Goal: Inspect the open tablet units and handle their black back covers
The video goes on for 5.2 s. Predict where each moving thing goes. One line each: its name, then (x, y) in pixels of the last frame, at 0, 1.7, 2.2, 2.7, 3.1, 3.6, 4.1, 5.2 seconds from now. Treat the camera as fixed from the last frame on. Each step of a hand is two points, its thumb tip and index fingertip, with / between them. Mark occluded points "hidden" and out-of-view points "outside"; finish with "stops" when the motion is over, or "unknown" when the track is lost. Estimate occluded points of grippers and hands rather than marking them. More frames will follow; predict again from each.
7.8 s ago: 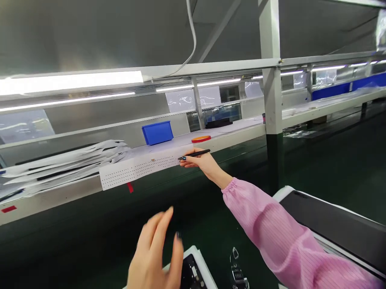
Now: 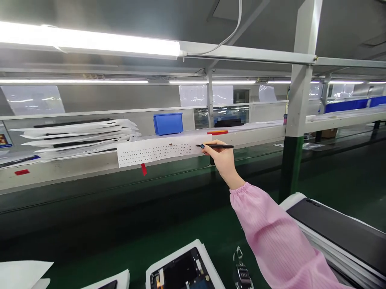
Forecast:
right hand: (201, 144)/(203, 145) (257, 279)/(236, 265) (255, 278)/(240, 269) (257, 285)/(242, 273) (257, 281)/(242, 270) (259, 283)/(243, 270) (254, 274)/(241, 263) outside/(224, 278)

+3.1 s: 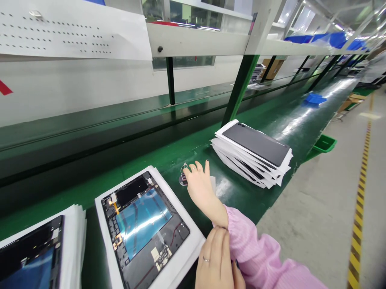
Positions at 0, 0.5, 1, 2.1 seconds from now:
left hand: (220, 256)/(225, 231) (232, 248)/(227, 223) (227, 244)/(220, 219) (211, 256)/(215, 222)
right hand: (192, 177)/(184, 175) (193, 178)/(185, 174) (191, 174)/(183, 171) (178, 186)/(169, 182)

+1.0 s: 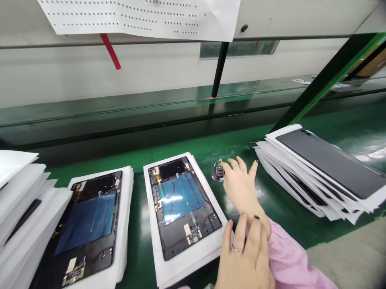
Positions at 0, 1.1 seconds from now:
left hand: (274, 256)/(265, 228) (248, 259)/(258, 228)
right hand: (231, 172)/(222, 166) (217, 179)/(207, 172)

